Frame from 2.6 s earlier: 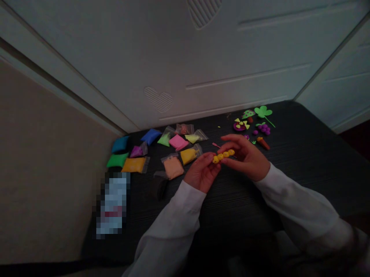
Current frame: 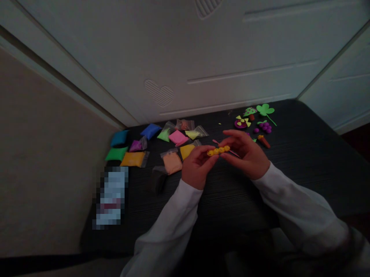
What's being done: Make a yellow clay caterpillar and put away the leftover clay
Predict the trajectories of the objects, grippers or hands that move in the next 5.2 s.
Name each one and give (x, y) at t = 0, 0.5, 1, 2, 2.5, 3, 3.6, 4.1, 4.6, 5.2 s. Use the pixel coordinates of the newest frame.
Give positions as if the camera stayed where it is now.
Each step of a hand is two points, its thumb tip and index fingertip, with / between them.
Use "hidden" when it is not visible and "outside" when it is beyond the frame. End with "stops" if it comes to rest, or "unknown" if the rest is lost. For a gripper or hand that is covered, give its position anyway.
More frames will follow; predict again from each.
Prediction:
yellow clay caterpillar: (219, 151) (219, 151) (216, 149) (217, 150) (219, 150) (213, 145) (210, 143) (216, 145) (219, 147) (223, 149)
left hand: (218, 157)/(215, 149) (219, 158)/(216, 150) (217, 156)/(213, 148) (218, 157)/(214, 148) (219, 158)/(215, 148) (201, 147)/(206, 144) (207, 152)/(206, 143) (211, 154)/(210, 145) (212, 154)/(211, 147) (211, 153)/(213, 149)

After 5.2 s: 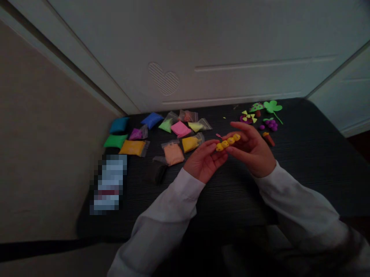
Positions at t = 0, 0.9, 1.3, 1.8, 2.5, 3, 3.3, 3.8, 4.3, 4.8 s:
left hand: (215, 146)/(217, 142) (225, 152)/(221, 140) (226, 152)/(223, 141) (226, 153)/(223, 140) (227, 154)/(223, 141) (225, 153)/(223, 143) (224, 152)/(220, 141) (224, 151)/(222, 141) (223, 151)/(223, 141) (218, 146)/(220, 140)

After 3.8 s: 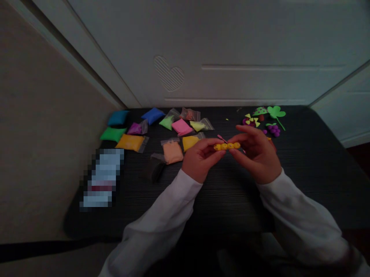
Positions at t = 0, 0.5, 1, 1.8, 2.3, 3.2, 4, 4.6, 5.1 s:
yellow clay caterpillar: (227, 146) (227, 147) (226, 147) (226, 150) (222, 149) (220, 150) (220, 150) (221, 147) (224, 143)
left hand: (226, 153)/(225, 143) (225, 153)/(225, 143) (221, 148)/(223, 142) (221, 148)/(220, 142) (219, 147)/(219, 140) (220, 149)/(219, 140) (221, 149)/(220, 142) (217, 152)/(216, 141) (221, 149)/(219, 143)
right hand: (231, 153)/(237, 127) (230, 154)/(236, 129) (230, 156)/(237, 130) (228, 159)/(229, 134) (229, 159)/(234, 131) (230, 158)/(233, 132) (229, 158)/(231, 133) (231, 152)/(236, 128) (233, 148)/(239, 125)

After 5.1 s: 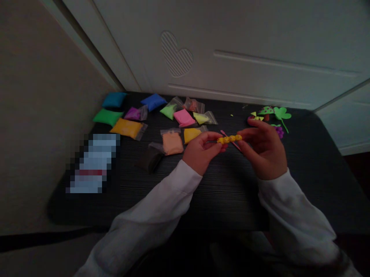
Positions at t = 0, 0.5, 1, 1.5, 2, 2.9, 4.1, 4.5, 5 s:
yellow clay caterpillar: (230, 139) (229, 139) (230, 138) (234, 141) (235, 141) (233, 141) (225, 132) (226, 132) (228, 133)
left hand: (225, 145)/(224, 138) (228, 147)/(225, 138) (228, 146)/(225, 137) (232, 148)/(230, 139) (231, 147)/(230, 140) (224, 141)/(224, 137) (218, 141)/(220, 136) stops
right hand: (238, 145)/(249, 121) (238, 146)/(249, 122) (236, 147)/(251, 120) (232, 149)/(245, 121) (233, 150)/(244, 122) (231, 151)/(242, 123) (226, 148)/(230, 139) (229, 147)/(233, 138) (229, 147)/(234, 138)

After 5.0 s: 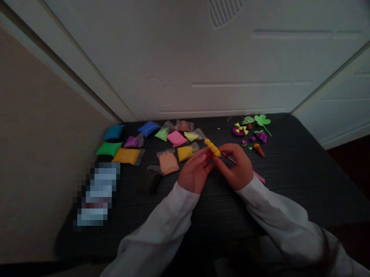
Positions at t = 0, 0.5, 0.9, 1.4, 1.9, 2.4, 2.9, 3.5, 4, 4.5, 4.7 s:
yellow clay caterpillar: (213, 148) (241, 136) (258, 131) (258, 134) (255, 135) (248, 134) (220, 147) (215, 152) stops
left hand: (205, 155)/(210, 148) (203, 154)/(211, 148) (203, 154)/(211, 149) (204, 154)/(212, 150) (204, 154)/(212, 151) (203, 155)/(213, 151) (194, 149)/(211, 146) (197, 150)/(205, 149) (200, 152)/(201, 147) (202, 153)/(203, 147) (204, 154)/(204, 148)
right hand: (217, 159)/(219, 152) (240, 150)/(247, 144) (250, 146)/(264, 139) (249, 148)/(262, 142) (246, 150)/(261, 143) (248, 148)/(254, 139) (226, 157)/(227, 150) (221, 161)/(222, 153) stops

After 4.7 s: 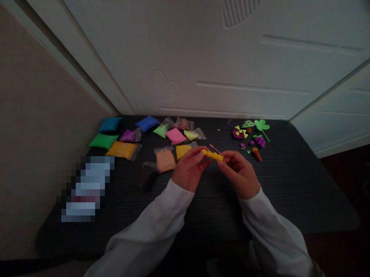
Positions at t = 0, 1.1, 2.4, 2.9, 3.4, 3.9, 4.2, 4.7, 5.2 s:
left hand: (203, 154)/(204, 148) (209, 157)/(204, 145) (206, 156)/(200, 144) (206, 156)/(207, 148) (209, 156)/(211, 151) (213, 160)/(211, 151) stops

